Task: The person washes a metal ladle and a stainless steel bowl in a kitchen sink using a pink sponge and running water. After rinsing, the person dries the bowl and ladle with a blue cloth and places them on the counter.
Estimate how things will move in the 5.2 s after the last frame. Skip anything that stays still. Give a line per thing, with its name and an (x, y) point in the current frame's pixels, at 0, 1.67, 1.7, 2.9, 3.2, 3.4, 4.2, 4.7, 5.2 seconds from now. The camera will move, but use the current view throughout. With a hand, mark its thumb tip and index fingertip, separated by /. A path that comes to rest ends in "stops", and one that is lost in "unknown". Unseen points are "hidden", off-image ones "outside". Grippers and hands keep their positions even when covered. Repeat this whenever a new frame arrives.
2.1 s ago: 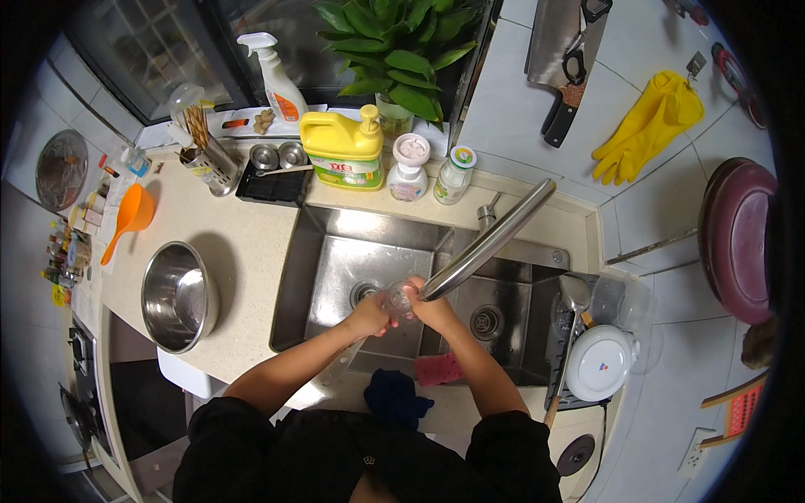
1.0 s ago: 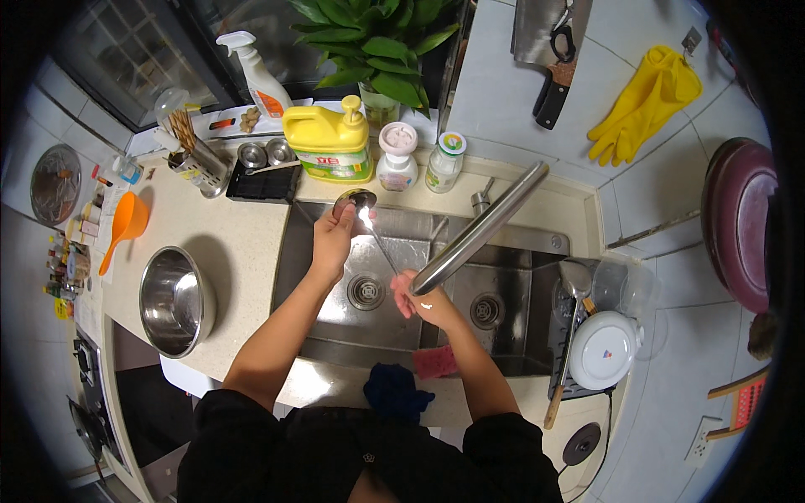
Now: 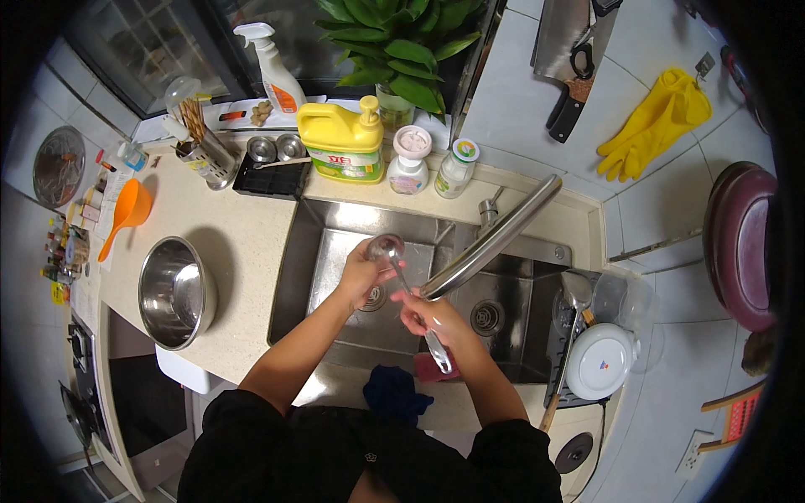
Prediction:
metal ladle: (407, 290) (432, 339) (433, 338) (377, 260) (378, 259) (383, 254) (378, 263) (382, 267) (398, 282)
left hand: (389, 255)/(392, 246) (398, 300)/(406, 292) (400, 299)/(408, 291) (404, 271)/(417, 271) (406, 271)/(422, 271) (411, 285)/(420, 279) (401, 300)/(405, 301) (402, 307)/(405, 313) (411, 315)/(416, 322)
right hand: (406, 295)/(394, 300) (425, 334)/(420, 339) (424, 333)/(421, 338) (498, 194)/(491, 192) (502, 189)/(494, 193) (515, 221)/(509, 221) (403, 292)/(398, 285) (394, 295)/(388, 290) (392, 263)/(384, 266)

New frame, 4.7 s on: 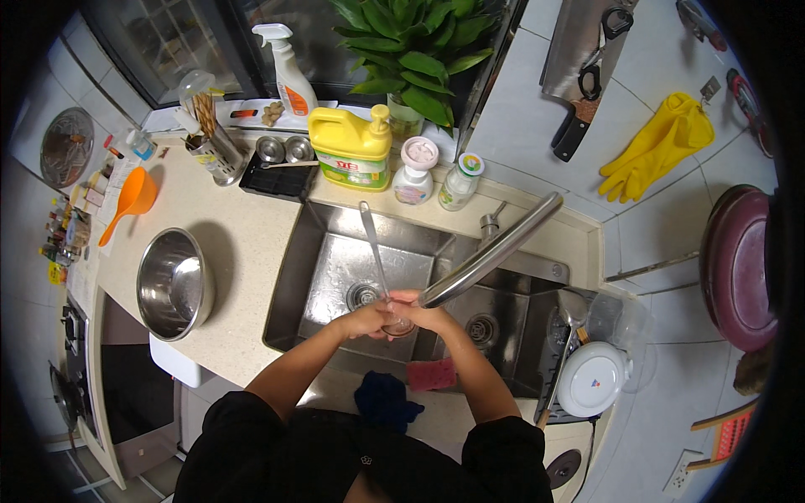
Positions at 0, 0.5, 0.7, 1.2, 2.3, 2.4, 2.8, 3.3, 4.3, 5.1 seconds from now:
metal ladle: (381, 274) (396, 290) (394, 288) (366, 281) (395, 312) (403, 311) (402, 294) (374, 268) (365, 284) (319, 301)
blue cloth: (385, 400) (385, 400) (385, 400) (385, 400) (385, 400) (385, 400) (385, 400) (385, 400) (385, 400) (368, 336)
left hand: (398, 315)/(401, 321) (407, 323)/(411, 331) (407, 323)/(410, 330) (380, 301)/(376, 295) (396, 313)/(403, 304) (402, 310)/(407, 304) (380, 253)/(395, 260) (356, 242)/(370, 245) (367, 279)/(377, 276) (301, 261)/(335, 262)
right hand: (391, 303)/(385, 298) (391, 270)/(383, 274) (387, 274)/(379, 277) (393, 297)/(390, 293) (391, 284)/(385, 289) (397, 283)/(389, 288) (394, 283)/(393, 298) (459, 323)/(459, 315) (456, 327)/(452, 325) (407, 335)/(404, 309)

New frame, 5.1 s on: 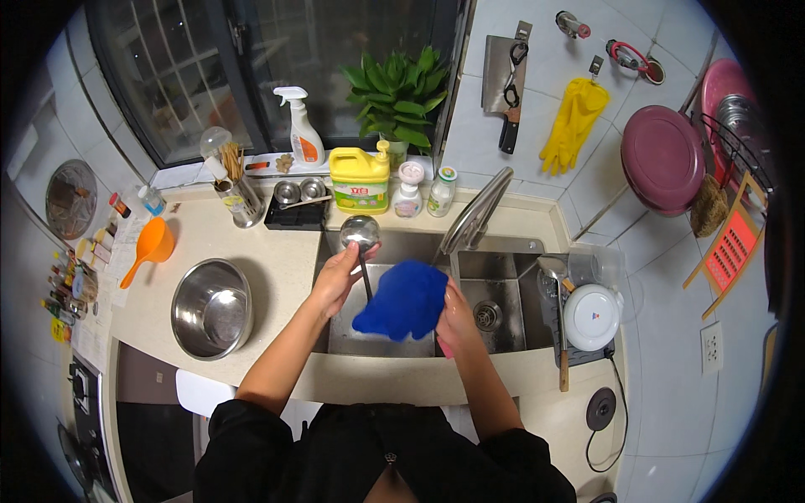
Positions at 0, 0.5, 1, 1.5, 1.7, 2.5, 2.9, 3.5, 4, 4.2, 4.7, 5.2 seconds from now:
metal ladle: (366, 274) (366, 294) (352, 271) (291, 231) (316, 252) (314, 281) (323, 295) (336, 284) (346, 285) (359, 275) (372, 274) (376, 266)
blue cloth: (405, 302) (371, 301) (372, 339) (378, 375) (417, 301) (415, 252) (383, 307) (377, 273) (376, 263) (376, 239) stops
left hand: (352, 242)/(373, 245) (357, 244)/(371, 261) (324, 210)/(349, 211) (284, 190)/(295, 197) (325, 239)/(332, 251) (343, 300)/(355, 287) (342, 294)/(338, 292) (337, 287)/(339, 298) (347, 286)/(358, 297) (360, 276)/(372, 286) (372, 291)/(387, 302) (386, 302)/(392, 314)
right hand: (435, 288)/(428, 271) (368, 268)/(361, 256) (366, 311)/(360, 311) (386, 342)/(382, 333) (418, 291)/(419, 268) (415, 236)/(397, 220) (383, 290)/(376, 278) (382, 259)/(374, 239) (384, 233)/(387, 208) (385, 216)/(391, 201) (379, 224)/(381, 215) (374, 220)/(382, 211)

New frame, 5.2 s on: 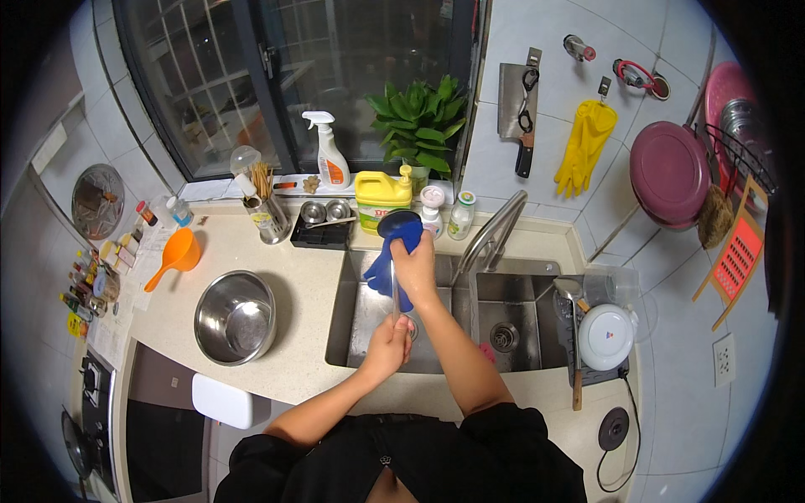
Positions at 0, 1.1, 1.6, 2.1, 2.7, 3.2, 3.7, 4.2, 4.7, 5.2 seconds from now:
metal ladle: (395, 283) (399, 308) (324, 263) (378, 313) (492, 372) (571, 323) (568, 319) (571, 319) (573, 315) (571, 325)
blue cloth: (391, 262) (393, 317) (404, 386) (382, 319) (399, 365) (397, 352) (390, 354) (391, 354) (385, 339) (380, 343)
left hand: (403, 316)/(409, 328) (357, 296)/(369, 313) (301, 233)/(313, 242) (361, 290)/(370, 300) (389, 344)/(388, 323) (383, 334)/(379, 324) (376, 336)/(371, 327) (377, 339)/(372, 329) (377, 329)/(372, 319) (372, 323)/(370, 313)
right hand: (394, 241)/(401, 233) (392, 306)/(391, 299) (393, 360)/(397, 340) (386, 325)/(402, 300) (493, 383)/(489, 382) (571, 320)/(575, 314) (569, 313)/(574, 305) (567, 314)/(573, 303) (563, 307)/(565, 304) (377, 357)/(386, 311)

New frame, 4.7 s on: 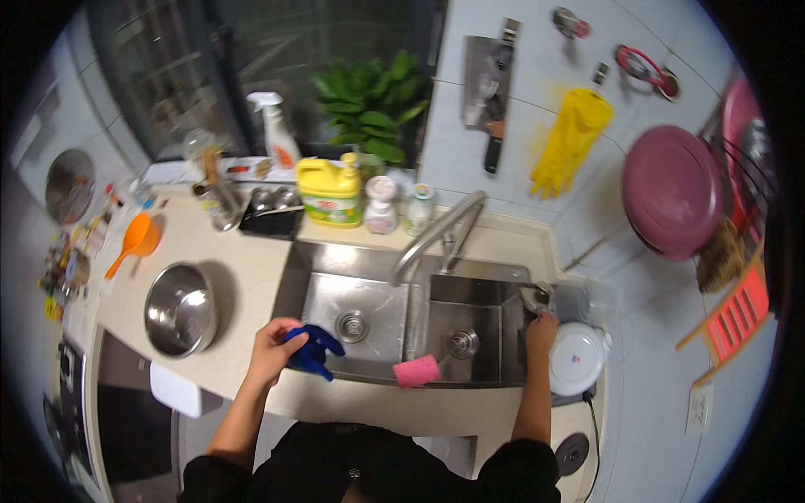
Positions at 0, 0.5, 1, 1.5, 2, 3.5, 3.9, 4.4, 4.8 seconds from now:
metal ladle: (541, 331) (534, 345) stops
blue cloth: (312, 350) (300, 357) (291, 360) (301, 362) (277, 314) (321, 325) (337, 376) (248, 420) (158, 398)
left hand: (304, 338)/(299, 326) (287, 338)/(286, 326) (263, 358)/(271, 342) (291, 372)/(292, 354) (274, 287)/(283, 284) (299, 317)/(308, 308) (316, 352)/(321, 346) (249, 399)/(267, 396) (132, 401)/(142, 379)
right hand: (530, 321)/(533, 318) (299, 370)/(312, 320) (305, 350)/(300, 340) (308, 355)/(295, 354) (285, 312)/(263, 322) (340, 323)/(337, 316) (327, 342)/(322, 322) (306, 319)/(308, 312) (216, 324)/(224, 323)

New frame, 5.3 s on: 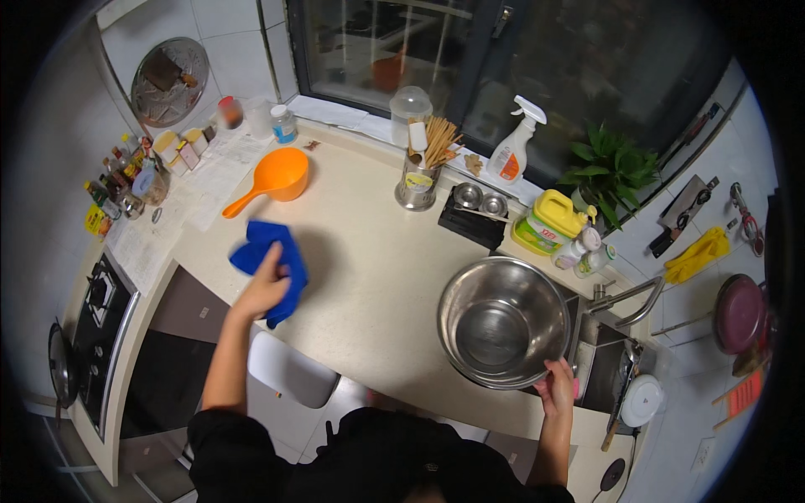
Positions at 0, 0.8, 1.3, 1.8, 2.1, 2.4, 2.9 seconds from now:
blue cloth: (273, 268) (384, 280) (398, 284) (401, 284) (400, 282) (409, 277) (409, 277)
stainless steel bowl: (503, 322) (522, 337) (546, 344) (536, 315) (533, 321) (546, 300) (406, 252)
left hand: (296, 280)/(287, 245) (355, 350)/(356, 351) (456, 299)/(464, 286) (441, 276)/(442, 261) (470, 321)/(467, 315) (424, 291)/(425, 278) (352, 256)/(371, 261)
right hand: (546, 360)/(545, 354) (560, 373)/(563, 376) (577, 387)/(579, 390) (577, 351)/(578, 357) (574, 354)/(574, 357) (550, 345)/(556, 346) (433, 312)/(432, 309)

